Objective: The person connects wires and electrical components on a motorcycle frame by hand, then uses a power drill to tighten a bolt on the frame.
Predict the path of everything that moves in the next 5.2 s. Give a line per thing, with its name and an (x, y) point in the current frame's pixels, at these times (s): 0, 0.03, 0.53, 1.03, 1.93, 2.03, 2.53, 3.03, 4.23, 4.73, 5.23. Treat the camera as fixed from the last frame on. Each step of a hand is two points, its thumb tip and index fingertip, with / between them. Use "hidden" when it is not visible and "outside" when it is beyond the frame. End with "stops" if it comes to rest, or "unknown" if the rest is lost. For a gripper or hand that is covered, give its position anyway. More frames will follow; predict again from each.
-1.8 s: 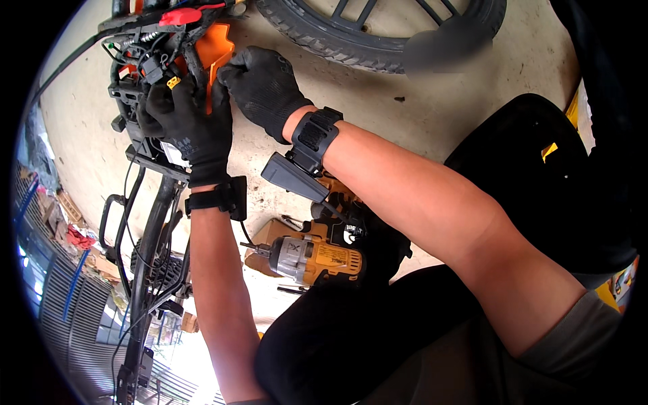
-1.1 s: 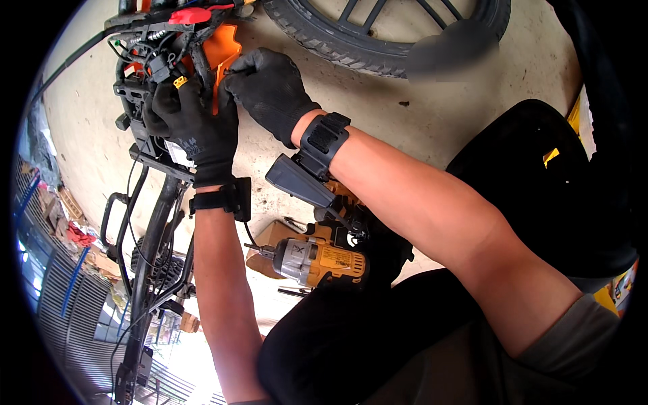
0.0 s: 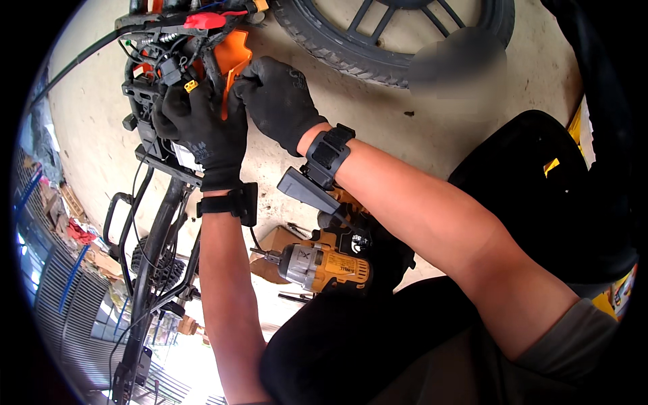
orange plastic side panel: (233, 54) (233, 54) (234, 53) (236, 55) (238, 54) (239, 52) (239, 52) (238, 55) (247, 68) (248, 66) (240, 56)
right hand: (244, 85)/(250, 87) (243, 84)/(250, 87) (243, 83)/(251, 83) (242, 83)/(251, 81) (245, 81)/(254, 79) (246, 82)/(255, 79) (245, 81)/(254, 81) (246, 82)/(257, 82) (252, 78)/(260, 82) (254, 82)/(262, 82) (243, 83)/(251, 85)

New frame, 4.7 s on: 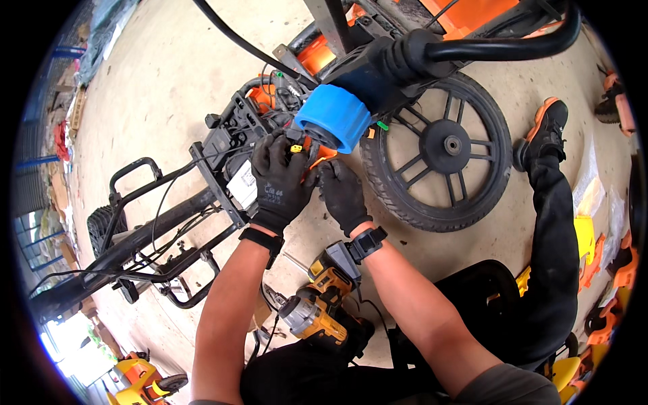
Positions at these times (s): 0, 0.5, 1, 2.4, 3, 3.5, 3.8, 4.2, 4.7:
orange plastic side panel: (324, 156) (325, 146) (314, 137) (312, 144) (321, 144) (311, 145) (304, 142) (294, 140) (294, 140)
left hand: (311, 172)/(302, 154) (309, 168)/(296, 151) (294, 165)/(284, 145) (302, 166)/(289, 144) (310, 166)/(296, 152) (302, 166)/(284, 149) (299, 163)/(277, 149) (285, 162)/(264, 141) (285, 163)/(264, 143)
right hand: (320, 169)/(323, 171) (316, 166)/(317, 170) (306, 158)/(308, 162) (349, 214)/(347, 211) (311, 219)/(312, 216) (384, 136)/(382, 134) (398, 111)/(393, 107) (385, 97)/(383, 94) (381, 98)/(382, 95)

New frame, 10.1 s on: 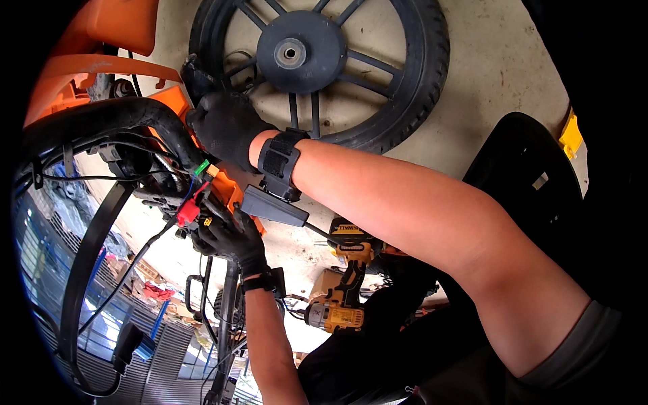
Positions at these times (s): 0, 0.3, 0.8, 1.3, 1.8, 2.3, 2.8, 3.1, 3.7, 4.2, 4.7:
right hand: (191, 115)/(201, 121) (190, 111)/(197, 110) (187, 112)/(193, 108) (190, 110)/(202, 116) (192, 119)/(201, 116) (190, 122)/(201, 115) (190, 119)/(204, 122) (191, 120)/(206, 119) (195, 119)/(203, 115) stops

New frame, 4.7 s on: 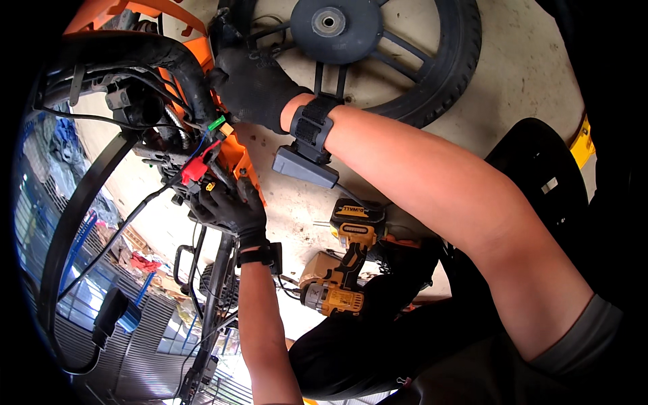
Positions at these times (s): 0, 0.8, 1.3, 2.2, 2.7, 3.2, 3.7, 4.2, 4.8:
orange plastic side panel: (234, 152) (234, 151) (235, 151) (236, 152) (236, 152) (244, 142) (246, 140) (248, 146) (251, 141)
right hand: (213, 76)/(222, 70) (215, 77)/(223, 73) (211, 71)/(218, 66) (219, 65)/(221, 60) (252, 109)/(258, 102) (256, 174)/(264, 163) (251, 167)/(261, 168) (254, 167)/(258, 169) (253, 162)/(264, 165)

